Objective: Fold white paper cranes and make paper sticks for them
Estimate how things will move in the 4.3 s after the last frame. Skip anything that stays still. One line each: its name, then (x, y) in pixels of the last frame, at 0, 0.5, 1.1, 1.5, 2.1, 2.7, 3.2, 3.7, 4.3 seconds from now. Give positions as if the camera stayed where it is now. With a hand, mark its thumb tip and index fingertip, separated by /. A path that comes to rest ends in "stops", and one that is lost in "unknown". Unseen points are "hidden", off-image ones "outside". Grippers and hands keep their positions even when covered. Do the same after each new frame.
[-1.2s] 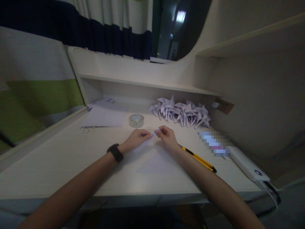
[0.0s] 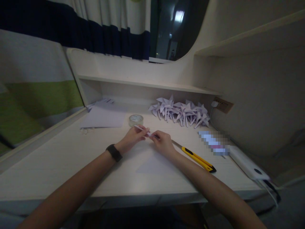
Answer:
white paper strip rolled into a stick: (147, 133) (145, 134) (148, 141) (149, 139) (148, 141) (149, 141) (150, 137) stops
left hand: (149, 130)/(148, 133) (146, 133)/(145, 131) (146, 139)/(146, 141) (147, 138)/(148, 139) (147, 137)/(141, 144) (147, 137)/(146, 141) (145, 135)/(147, 133) (146, 135)/(146, 133) (147, 132)/(145, 139)
right hand: (151, 138)/(151, 139) (152, 138)/(150, 136) (153, 140)/(148, 139) (153, 139)/(153, 138) (153, 140)/(152, 136) (156, 138)/(153, 137) (158, 136)/(156, 133) (156, 136)/(156, 132) (157, 134)/(157, 134)

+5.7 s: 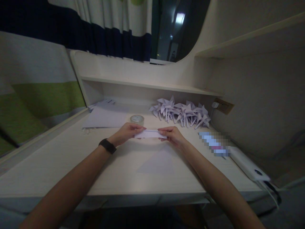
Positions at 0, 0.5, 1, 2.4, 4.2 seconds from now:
left hand: (144, 130)/(146, 131) (146, 134)/(147, 134) (146, 135)/(147, 133) (149, 137)/(150, 137) (147, 143)/(151, 142)
right hand: (160, 133)/(158, 130) (159, 136)/(158, 132) (157, 136)/(156, 133) (156, 137)/(154, 135) (153, 142)/(149, 140)

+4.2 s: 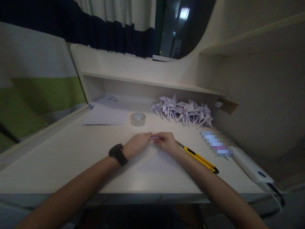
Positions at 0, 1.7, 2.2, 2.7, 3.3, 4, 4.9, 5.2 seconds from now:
white paper strip rolled into a stick: (153, 137) (128, 119) (126, 116) (125, 117) (125, 117) (128, 117) (125, 118) (124, 118)
yellow and black utility knife: (198, 157) (198, 157) (191, 152) (189, 146) (146, 128) (142, 128) (160, 134) (161, 134)
left hand: (148, 141)/(152, 141) (133, 121)/(129, 125) (131, 120)/(129, 124) (130, 122)/(128, 122) (130, 122)/(128, 123) (130, 122)/(128, 123) (126, 121)/(125, 122) (126, 121)/(124, 122)

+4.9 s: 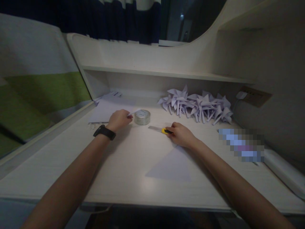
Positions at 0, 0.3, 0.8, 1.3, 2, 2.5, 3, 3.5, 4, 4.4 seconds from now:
white paper strip rolled into a stick: (130, 115) (129, 115) (130, 115) (130, 115) (135, 114) (148, 123) (146, 119) (156, 132) (158, 136) (163, 125)
yellow and black utility knife: (170, 132) (170, 132) (188, 132) (193, 136) stops
small piece of clear tape: hidden hidden hidden hidden (145, 119) (158, 130) (162, 125) hidden hidden hidden
left hand: (131, 119)/(130, 119) (132, 118)/(129, 119) (131, 118)/(130, 119) (131, 119)/(130, 119) (144, 122)/(144, 120) (158, 131)/(157, 131) (156, 124)/(156, 129) (167, 137)/(166, 145) (163, 140)/(162, 155) (166, 132)/(162, 130)
right hand: (169, 134)/(166, 131) (171, 133)/(166, 131) (184, 131)/(189, 133) (145, 122)/(145, 118) (148, 119)/(147, 119) (157, 130)/(159, 132) (164, 124)/(165, 125) (161, 127)/(166, 115) (163, 132)/(163, 116) (169, 120)/(175, 112)

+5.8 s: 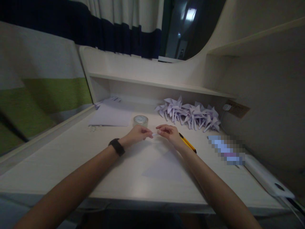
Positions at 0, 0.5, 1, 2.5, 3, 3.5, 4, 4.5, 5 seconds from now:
right hand: (158, 131)/(159, 133) (157, 133)/(157, 135) (156, 134)/(156, 135) (159, 132)/(160, 127) (158, 132)/(158, 131) (157, 134)/(157, 133) stops

